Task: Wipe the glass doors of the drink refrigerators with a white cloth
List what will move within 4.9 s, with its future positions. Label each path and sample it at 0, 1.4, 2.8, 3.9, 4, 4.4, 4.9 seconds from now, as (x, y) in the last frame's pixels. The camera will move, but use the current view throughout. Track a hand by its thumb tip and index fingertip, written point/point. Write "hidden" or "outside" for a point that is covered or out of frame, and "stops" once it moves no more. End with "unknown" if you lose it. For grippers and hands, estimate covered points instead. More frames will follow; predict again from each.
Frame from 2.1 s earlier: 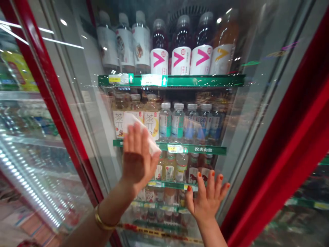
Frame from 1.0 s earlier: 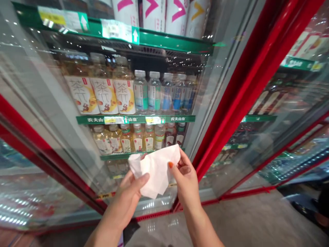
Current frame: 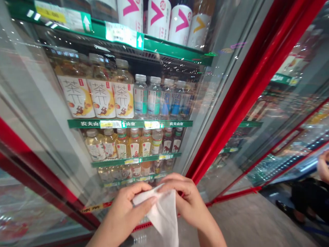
white cloth: (163, 209) (185, 141) (157, 107) (132, 138) (139, 132) (189, 143) (175, 142)
left hand: (157, 195)/(154, 190) (120, 149)/(101, 135) (101, 154)/(76, 144) (100, 166)/(76, 158) (99, 166)/(76, 158) (119, 153)/(114, 141) unknown
right hand: (167, 187)/(157, 191) (155, 149)/(181, 137) (133, 142)/(137, 114) (120, 156)/(105, 144) (124, 149)/(113, 134) (159, 151)/(180, 139) (148, 158)/(173, 143)

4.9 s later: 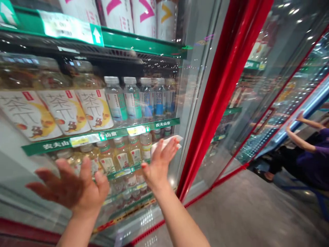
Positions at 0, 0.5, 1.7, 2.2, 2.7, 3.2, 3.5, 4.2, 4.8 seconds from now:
white cloth: (164, 145) (153, 162) (161, 128) (145, 124) (177, 108) (157, 136) (135, 134) (112, 122) (84, 164)
right hand: (138, 169)/(162, 147) (135, 179)/(153, 160) (144, 155)/(161, 130) (126, 153)/(141, 123) (154, 126)/(177, 99) (138, 158)/(145, 132) (127, 160)/(126, 132) (95, 168)/(79, 145) (87, 183)/(59, 175)

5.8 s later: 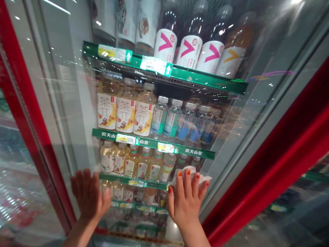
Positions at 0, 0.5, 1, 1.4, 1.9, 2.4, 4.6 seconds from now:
white cloth: (189, 177) (190, 190) (190, 192) (190, 195) (191, 195) (189, 194) (185, 230)
left hand: (108, 184)/(95, 171) (109, 187)/(95, 178) (111, 188)/(97, 179) (110, 188)/(96, 178) (110, 190)/(96, 181) (112, 184)/(107, 177) (130, 211)/(127, 209)
right hand: (172, 185)/(181, 173) (174, 196)/(181, 189) (175, 197)/(181, 190) (175, 199)/(180, 190) (175, 200)/(181, 191) (177, 197)/(187, 191) (173, 226)/(177, 229)

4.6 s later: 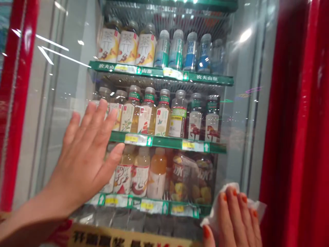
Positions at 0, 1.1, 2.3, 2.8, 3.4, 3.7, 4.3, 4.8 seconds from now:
white cloth: (234, 203) outside outside outside (217, 241) outside outside outside
left hand: (121, 147)/(115, 111) (124, 218)/(109, 199) outside unknown
right hand: (208, 216)/(217, 197) outside outside unknown

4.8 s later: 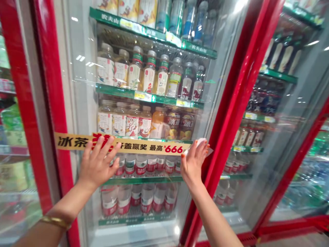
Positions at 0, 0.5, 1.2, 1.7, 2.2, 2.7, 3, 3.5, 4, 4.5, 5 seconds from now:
white cloth: (202, 148) (187, 129) (129, 159) (157, 143) (195, 146) (202, 145) (179, 147) (177, 130) (156, 96) (125, 97) (90, 110)
left hand: (117, 157)/(119, 145) (109, 171)/(102, 158) (104, 172)/(98, 160) (103, 167)/(102, 155) (129, 140)/(132, 124) (128, 142)/(132, 125) (129, 140)/(133, 125) (126, 139)/(125, 121) (114, 148)/(103, 131) (106, 153)/(82, 136) (113, 124)/(105, 101)
right hand: (174, 155)/(187, 142) (163, 142)/(178, 127) (122, 178)/(111, 165) (147, 160)/(145, 140) (174, 151)/(188, 138) (179, 150)/(197, 140) (159, 158)/(170, 138) (155, 143)/(157, 121) (128, 120)/(127, 96) (100, 122)/(91, 99) (130, 112)/(122, 83)

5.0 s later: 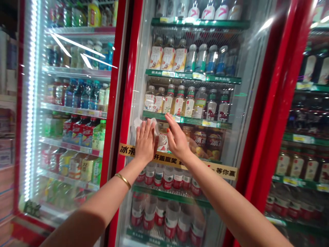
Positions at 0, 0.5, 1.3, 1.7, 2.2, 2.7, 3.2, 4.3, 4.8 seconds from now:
white cloth: (144, 128) (158, 148) (168, 150) (181, 142) (181, 162) (160, 173) (142, 184) (146, 153) (160, 148)
left hand: (156, 139)/(153, 123) (162, 159)/(166, 143) (171, 166)/(174, 147) (182, 160)/(185, 142) (182, 178)/(192, 163) (165, 183)/(167, 163) (156, 187)/(150, 172) (164, 168)/(161, 150) (175, 165)/(171, 147)
right hand: (169, 131)/(167, 113) (204, 159)/(207, 145) (202, 164)/(210, 151) (202, 164)/(210, 151) (204, 164)/(217, 150) (204, 164)/(217, 150) (205, 166)/(216, 151) (205, 176)/(214, 164) (198, 177)/(204, 163)

